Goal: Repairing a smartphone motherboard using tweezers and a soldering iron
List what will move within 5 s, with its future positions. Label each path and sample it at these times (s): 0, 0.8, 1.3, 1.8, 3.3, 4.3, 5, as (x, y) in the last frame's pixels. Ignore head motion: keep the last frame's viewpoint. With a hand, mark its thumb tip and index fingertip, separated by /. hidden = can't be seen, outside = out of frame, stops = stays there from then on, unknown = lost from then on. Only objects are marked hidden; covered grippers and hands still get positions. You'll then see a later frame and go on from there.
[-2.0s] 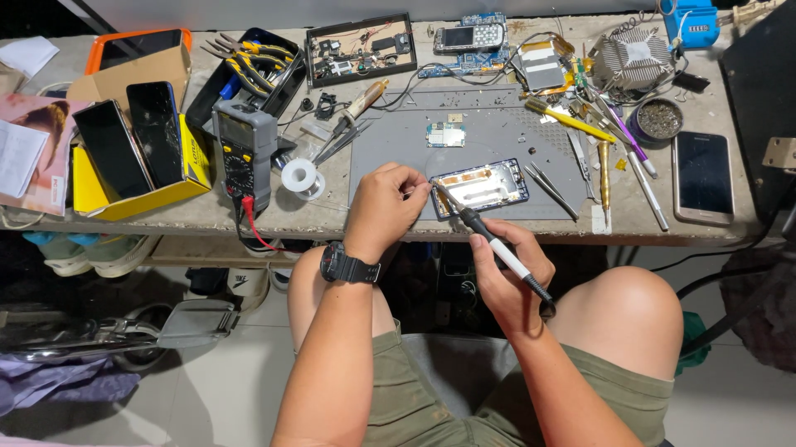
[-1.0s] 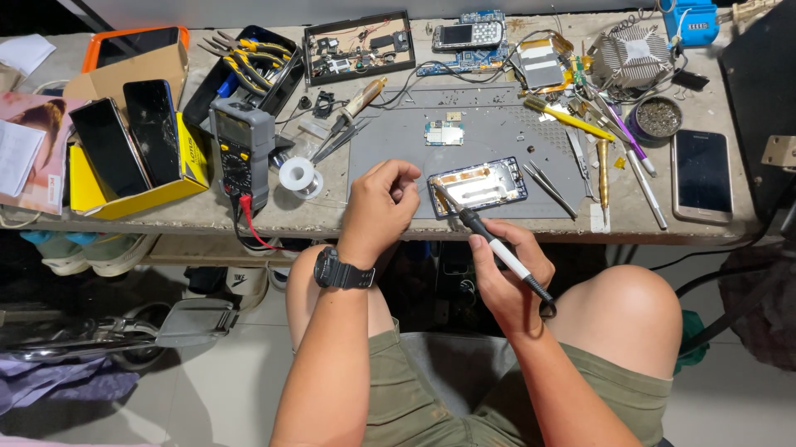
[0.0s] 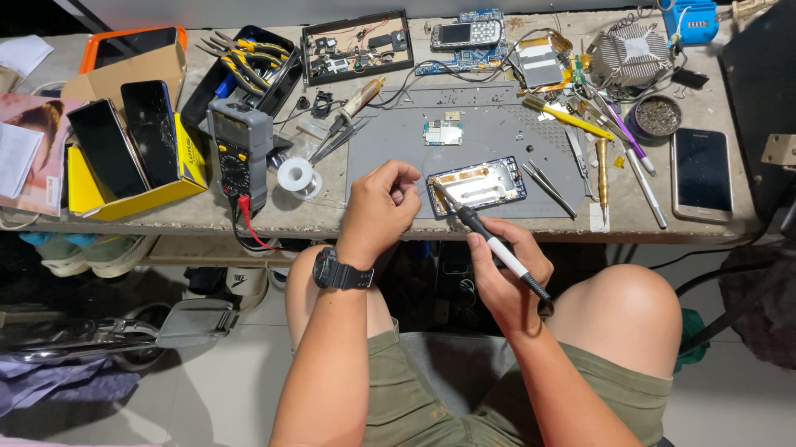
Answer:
thin solder wire: (417, 181) (420, 182) (395, 169) hidden hidden (397, 182) (397, 182)
left hand: (410, 192)/(415, 181) (414, 190)/(418, 179) (389, 175)/(389, 165) (394, 173)/(389, 165) (536, 137)/(547, 137) (435, 42)/(447, 32) (335, 136)/(350, 133)

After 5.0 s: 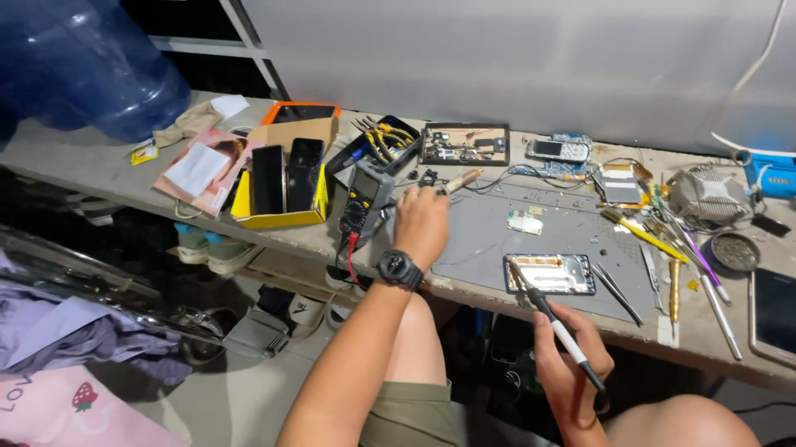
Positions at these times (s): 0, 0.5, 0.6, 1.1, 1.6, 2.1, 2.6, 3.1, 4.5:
metal tweezers: hidden hidden hidden (469, 245) (470, 263) (471, 255) (461, 248) (465, 253) (471, 253)
left hand: (432, 206)/(444, 206) (438, 202)/(447, 199) (438, 202)/(447, 200) (469, 251)/(469, 229) (478, 267)/(479, 254) (479, 257)/(475, 248) (478, 255)/(468, 241) (477, 258)/(472, 250) (482, 256)/(474, 250)

